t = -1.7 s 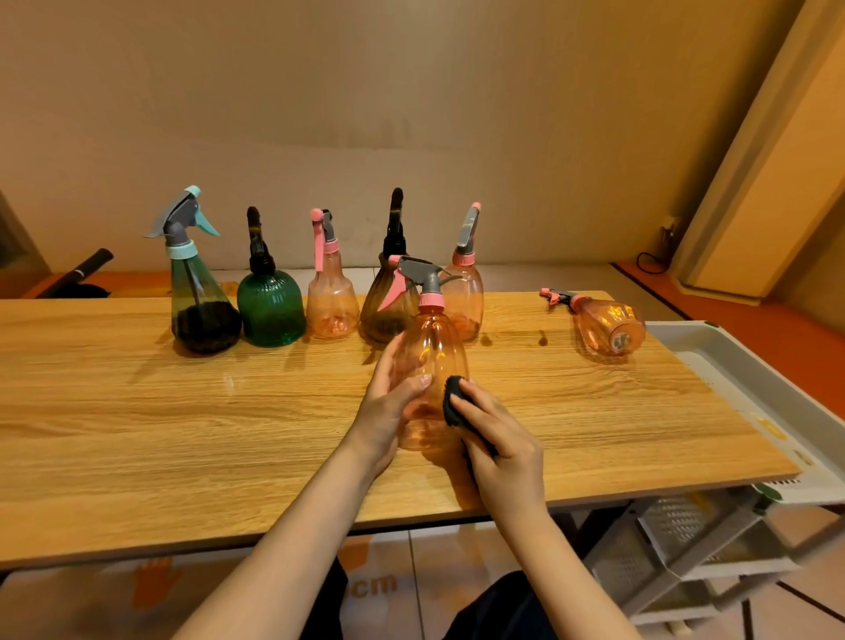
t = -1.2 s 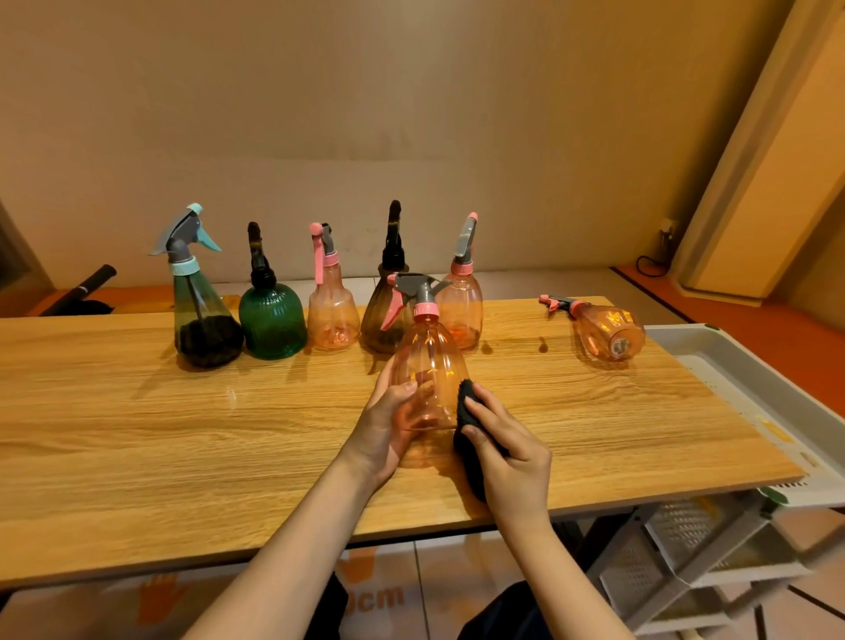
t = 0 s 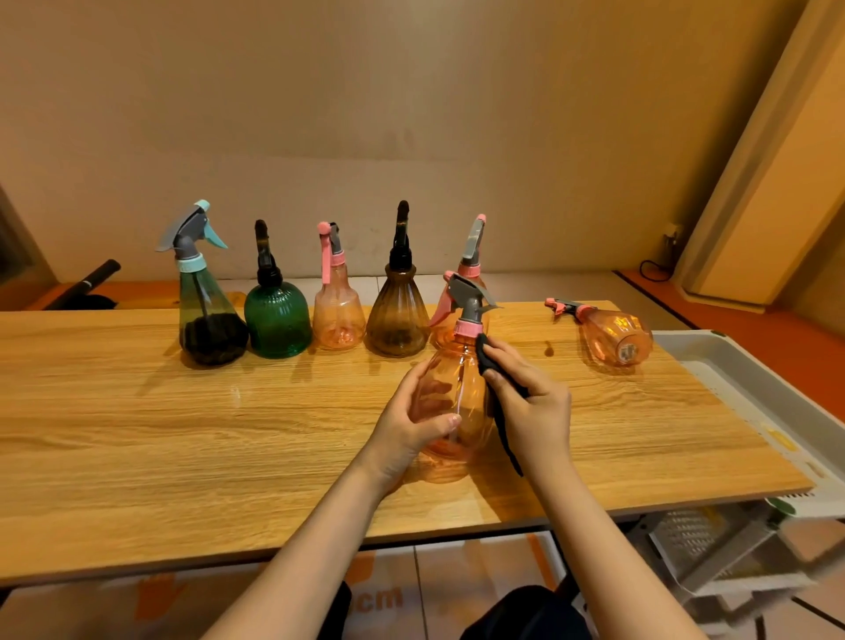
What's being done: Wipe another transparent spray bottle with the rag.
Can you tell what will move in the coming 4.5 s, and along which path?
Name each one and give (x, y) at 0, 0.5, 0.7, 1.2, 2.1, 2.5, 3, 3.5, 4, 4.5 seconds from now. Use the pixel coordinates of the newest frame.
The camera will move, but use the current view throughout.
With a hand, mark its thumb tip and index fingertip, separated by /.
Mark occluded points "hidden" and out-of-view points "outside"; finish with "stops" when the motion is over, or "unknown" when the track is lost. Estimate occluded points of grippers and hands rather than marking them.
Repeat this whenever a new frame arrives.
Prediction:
transparent orange spray bottle with pink and gray trigger: (454, 393) (413, 371) (416, 369) (421, 372) (441, 390) (441, 389) (415, 366) (419, 367) (424, 367) (447, 392)
dark rag: (496, 389) (457, 418) (460, 416) (467, 417) (476, 358) (486, 383) (461, 422) (461, 421) (465, 418) (482, 359)
left hand: (465, 421)/(443, 362) (418, 378)/(411, 355) (423, 376)/(415, 353) (435, 392)/(421, 357) (450, 410)/(439, 359) (450, 413)/(441, 360) (422, 378)/(419, 352) (413, 370)/(418, 360) (441, 387)/(418, 348) (454, 419)/(439, 357)
right hand: (483, 374)/(486, 339) (447, 425)/(459, 377) (446, 421)/(459, 379) (458, 418)/(462, 383) (467, 360)/(469, 325) (476, 371)/(478, 337) (454, 412)/(461, 375) (454, 413)/(461, 377) (458, 419)/(461, 380) (473, 365)/(473, 327)

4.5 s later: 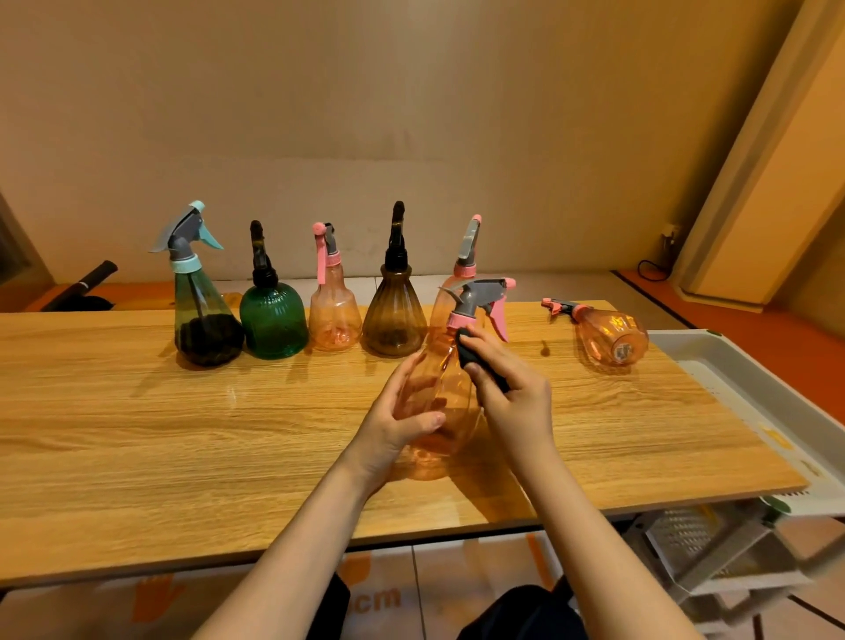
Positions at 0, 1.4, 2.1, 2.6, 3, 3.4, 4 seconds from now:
transparent orange spray bottle with pink and gray trigger: (442, 392) (412, 357) (441, 389) (426, 375) (402, 357) (406, 358) (415, 362)
dark rag: (477, 359) (454, 414) (480, 365) (470, 395) (444, 411) (450, 413) (448, 395)
left hand: (449, 419)/(435, 357) (395, 367)/(397, 351) (445, 414)/(431, 356) (430, 395)/(418, 352) (396, 368)/(407, 351) (385, 366)/(410, 364) (424, 383)/(401, 344)
right hand: (468, 365)/(468, 327) (448, 415)/(452, 376) (474, 362)/(474, 330) (461, 387)/(466, 353) (439, 406)/(446, 372) (449, 405)/(454, 368) (445, 400)/(439, 368)

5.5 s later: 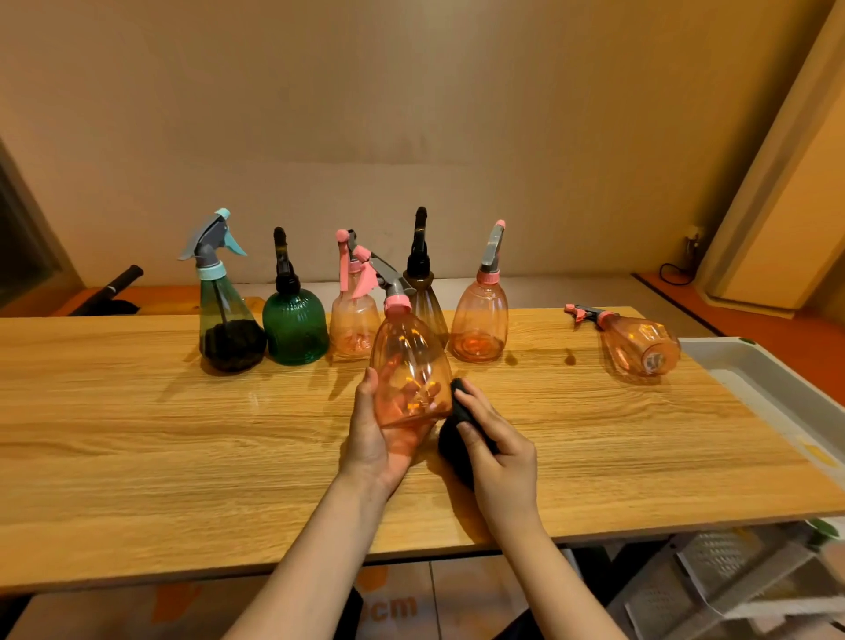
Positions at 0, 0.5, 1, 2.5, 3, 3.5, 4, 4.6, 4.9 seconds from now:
transparent orange spray bottle with pink and gray trigger: (409, 366) (419, 368) (459, 398) (418, 382) (435, 380) (436, 376) (439, 388) (458, 411) (442, 391)
dark rag: (457, 433) (458, 426) (489, 366) (459, 419) (480, 431) (479, 425) (470, 424) (501, 390) (483, 393)
left hand: (389, 366)/(415, 360) (407, 365)/(418, 360) (459, 405)/(453, 364) (397, 375)/(432, 375) (425, 375)/(427, 364) (406, 378)/(428, 363) (446, 394)/(441, 360) (457, 415)/(463, 374) (438, 390)/(454, 366)
right hand: (456, 424)/(456, 384) (455, 432)/(452, 391) (488, 369)/(482, 334) (441, 421)/(432, 390) (473, 419)/(470, 385) (469, 418)/(469, 381) (461, 432)/(461, 395) (488, 381)/(490, 348) (475, 392)/(472, 357)

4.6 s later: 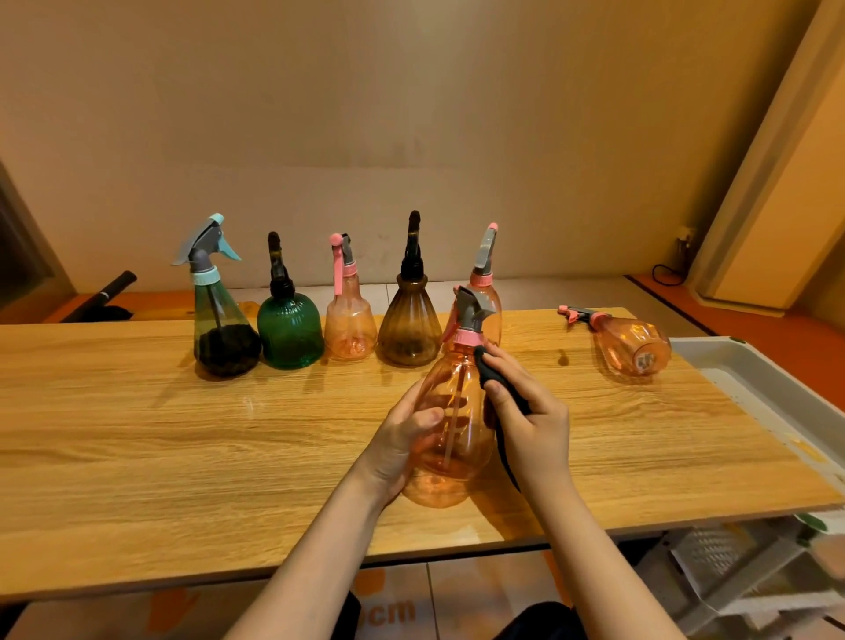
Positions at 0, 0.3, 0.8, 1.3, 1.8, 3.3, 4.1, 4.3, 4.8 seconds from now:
transparent orange spray bottle with pink and gray trigger: (453, 412) (437, 393) (419, 377) (424, 378) (443, 391) (416, 377) (415, 375) (419, 380) (444, 405)
dark rag: (495, 391) (477, 394) (465, 412) (451, 417) (473, 389) (458, 427) (459, 428) (461, 431) (481, 378)
left hand: (452, 416)/(458, 375) (433, 391)/(448, 368) (409, 378)/(432, 360) (424, 393)/(447, 380) (440, 395)/(454, 369) (406, 380)/(427, 369) (409, 374)/(409, 368) (422, 387)/(414, 363) (449, 416)/(440, 371)
right hand: (482, 382)/(484, 349) (469, 392)/(466, 359) (457, 415)/(456, 375) (450, 432)/(441, 395) (462, 395)/(463, 359) (448, 423)/(450, 386) (449, 421)/(452, 389) (453, 420)/(455, 389) (471, 374)/(470, 343)

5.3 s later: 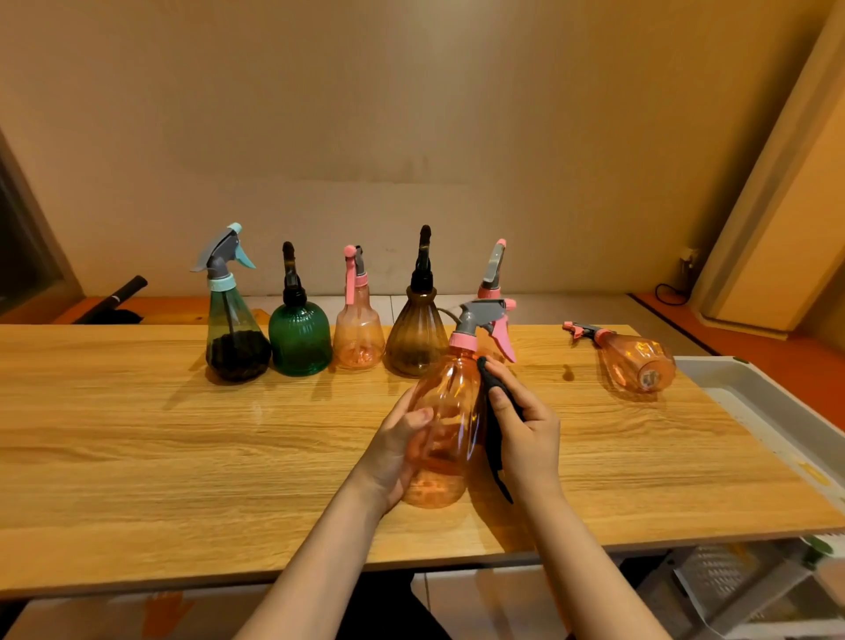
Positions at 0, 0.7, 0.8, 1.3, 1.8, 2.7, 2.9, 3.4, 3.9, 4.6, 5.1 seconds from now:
transparent orange spray bottle with pink and gray trigger: (446, 409) (419, 386) (424, 386) (416, 394) (398, 420) (399, 437) (396, 437) (395, 426) (375, 404) (385, 418) (387, 427)
dark rag: (494, 412) (464, 446) (466, 445) (464, 454) (457, 458) (460, 452) (461, 453) (461, 455) (419, 407) (447, 434) (452, 448)
left hand: (451, 417)/(450, 380) (398, 379)/(422, 378) (397, 384)/(426, 386) (405, 399)/(418, 386) (403, 406)/(359, 389) (408, 431)/(410, 394) (396, 479)/(401, 398) (400, 477)/(391, 391) (384, 449)/(364, 373) (395, 466)/(378, 387) (391, 464)/(384, 393)
right hand: (485, 390)/(484, 361) (456, 431)/(459, 395) (460, 430)/(460, 395) (461, 429)/(462, 399) (447, 436)/(439, 407) (443, 437)/(455, 395) (450, 434)/(457, 397) (455, 437)/(457, 402) (429, 424)/(421, 381) (443, 420)/(442, 382) (445, 424)/(446, 391)

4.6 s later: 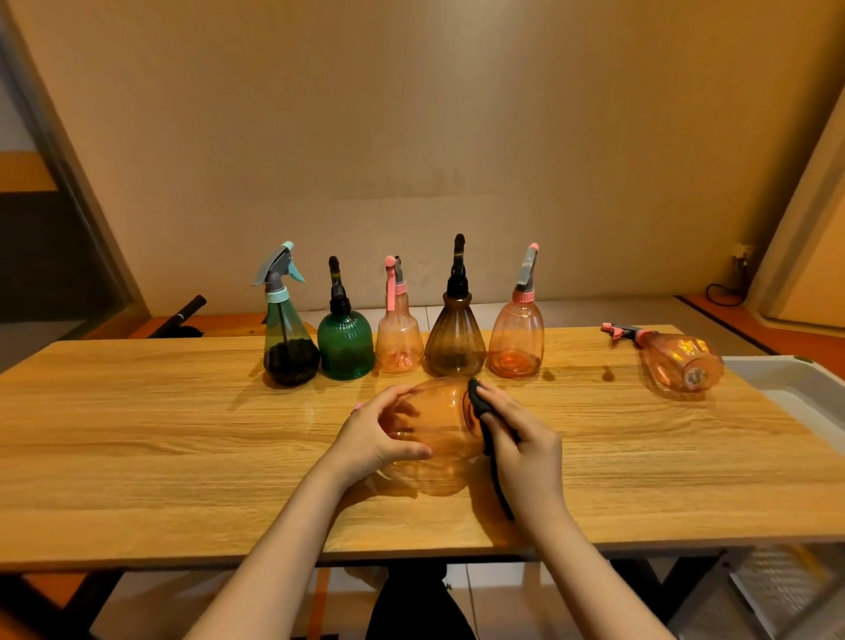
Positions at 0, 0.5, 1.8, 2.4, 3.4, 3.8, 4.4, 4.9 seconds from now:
transparent orange spray bottle with pink and gray trigger: (428, 416) (430, 424) (427, 417) (429, 431) (405, 408) (434, 426) (436, 433) (437, 440)
dark rag: (487, 429) (492, 442) (477, 443) (496, 453) (486, 460) (501, 420) (491, 383) (476, 367)
left hand: (439, 460)/(420, 387) (434, 459)/(425, 392) (432, 455)/(417, 384) (431, 439)/(430, 394) (436, 412)/(392, 383) (443, 433)/(419, 377) (445, 443)/(426, 379) (447, 448)/(430, 381)
right hand: (482, 416)/(480, 379) (484, 419)/(485, 387) (471, 447)/(471, 406) (487, 428)/(485, 395) (476, 437)/(469, 407) (501, 401)/(500, 373) (499, 382)/(472, 348) (508, 391)/(469, 356)

